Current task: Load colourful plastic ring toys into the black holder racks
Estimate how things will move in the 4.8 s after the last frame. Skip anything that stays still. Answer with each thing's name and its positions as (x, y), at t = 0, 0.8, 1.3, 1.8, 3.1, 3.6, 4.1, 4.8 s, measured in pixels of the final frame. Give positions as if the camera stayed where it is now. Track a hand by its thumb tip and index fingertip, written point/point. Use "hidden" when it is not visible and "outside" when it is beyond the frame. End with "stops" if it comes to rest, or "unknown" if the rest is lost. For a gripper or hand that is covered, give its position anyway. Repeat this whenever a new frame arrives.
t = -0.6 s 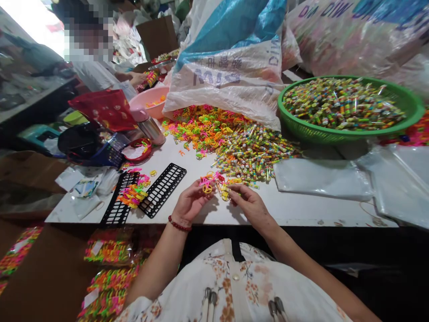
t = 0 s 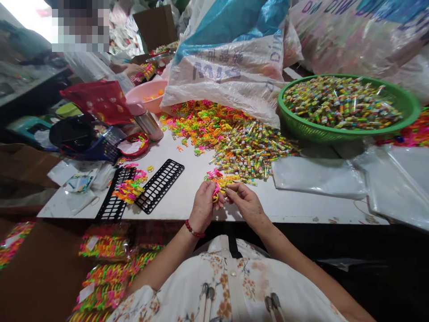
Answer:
bunch of colourful plastic rings: (215, 193) (214, 196) (198, 167) (187, 147) hidden hidden (219, 183) (219, 185)
striped candy tube: (231, 189) (220, 190) (198, 177) stops
left hand: (217, 180)/(217, 187) (211, 182)/(211, 190) (197, 167)/(199, 167) (196, 147)/(194, 151) unknown
right hand: (227, 189)/(225, 190) (220, 197)/(217, 202) (222, 163)/(219, 163) (215, 155)/(212, 154) (218, 189)/(222, 188) unknown

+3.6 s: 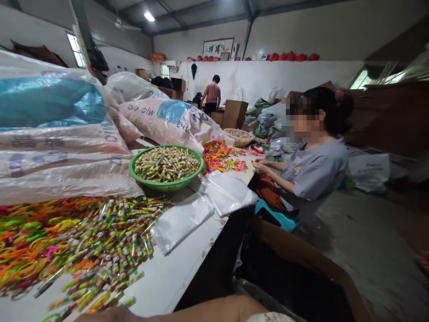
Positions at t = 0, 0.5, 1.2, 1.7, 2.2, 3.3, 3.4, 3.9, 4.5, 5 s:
striped candy tube with blue end: outside outside outside outside outside (94, 311) (94, 311) outside outside outside

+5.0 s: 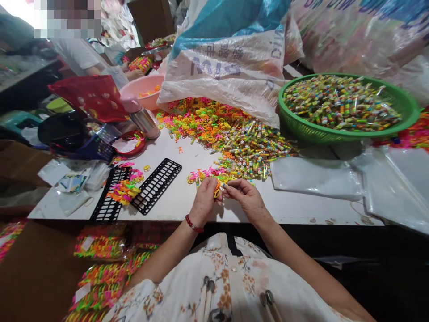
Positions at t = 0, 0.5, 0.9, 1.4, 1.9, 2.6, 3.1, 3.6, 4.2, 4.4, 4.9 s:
bunch of colourful plastic rings: (218, 191) (218, 189) (220, 192) (221, 192) (218, 189) hidden hidden hidden (201, 173) (206, 180) (205, 188)
striped candy tube: hidden hidden hidden hidden hidden hidden hidden (217, 165) (215, 174) (220, 180) (223, 187)
left hand: (218, 178)/(218, 186) (217, 176)/(217, 187) (221, 179)/(220, 189) (217, 179)/(219, 188) (216, 176)/(216, 186) (195, 147)/(195, 148) (194, 136)/(193, 142) unknown
right hand: (227, 187)/(228, 185) (228, 187)/(228, 185) (230, 187)/(230, 185) (227, 187)/(226, 186) (225, 189)/(221, 188) (213, 155)/(210, 153) (206, 155)/(207, 158) (210, 166)/(208, 166) (208, 174)/(204, 173) (212, 180)/(209, 179) (215, 190)/(218, 188)

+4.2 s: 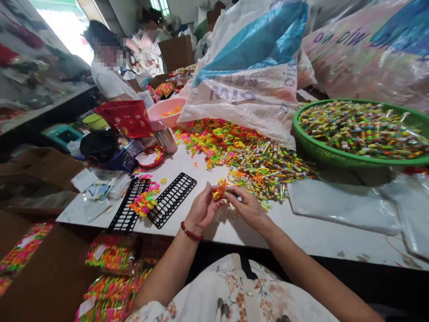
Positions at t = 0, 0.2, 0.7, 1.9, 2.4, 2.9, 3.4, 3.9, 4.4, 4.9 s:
bunch of colourful plastic rings: (219, 192) (222, 199) (222, 207) (228, 209) (229, 209) (227, 208) (230, 194) (222, 185) (213, 175) (222, 202)
striped candy tube: (232, 194) (236, 200) (240, 208) (240, 205) (240, 206) (238, 207) (246, 198) (249, 197) (253, 195) (238, 202)
left hand: (215, 184)/(219, 188) (224, 195)/(223, 195) (225, 199)/(223, 203) (225, 196)/(224, 205) (225, 197)/(224, 205) (225, 197)/(223, 205) (226, 182)/(227, 189) unknown
right hand: (226, 194)/(221, 192) (229, 200)/(225, 198) (232, 210)/(234, 209) (238, 201)/(239, 203) (237, 202)/(238, 205) (231, 208)/(232, 209) (245, 198)/(242, 199) (312, 179)/(308, 173) (243, 199)/(239, 196) (235, 205)/(232, 201)

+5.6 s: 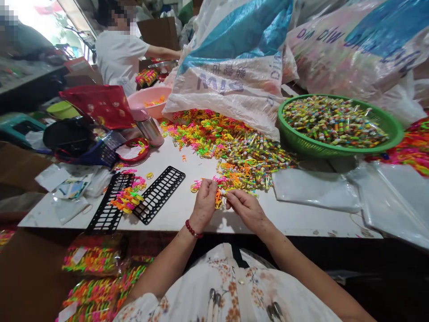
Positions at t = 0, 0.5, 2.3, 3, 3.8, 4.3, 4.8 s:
bunch of colourful plastic rings: (219, 199) (220, 198) hidden (198, 162) (209, 189) (210, 192) (212, 195)
striped candy tube: hidden hidden hidden (222, 158) (221, 181) (221, 185) (220, 189)
left hand: (217, 181)/(216, 188) (217, 181)/(217, 188) (198, 156)/(200, 155) (203, 164)/(196, 158) (210, 174)/(206, 175) unknown
right hand: (227, 194)/(226, 204) (228, 193)/(228, 204) (216, 168)/(220, 167) (219, 160)/(218, 160) (218, 182)/(214, 183) (218, 186)/(217, 194) (218, 192)/(215, 199)

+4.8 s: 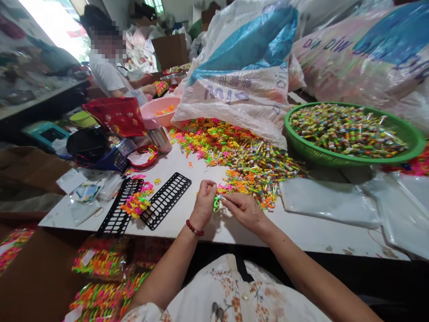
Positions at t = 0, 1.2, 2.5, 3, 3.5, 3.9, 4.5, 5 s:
bunch of colourful plastic rings: (217, 203) hidden hidden (194, 207) (215, 212) (219, 215) (217, 221) (218, 223)
striped candy tube: (225, 198) hidden hidden (215, 204) (228, 215) stops

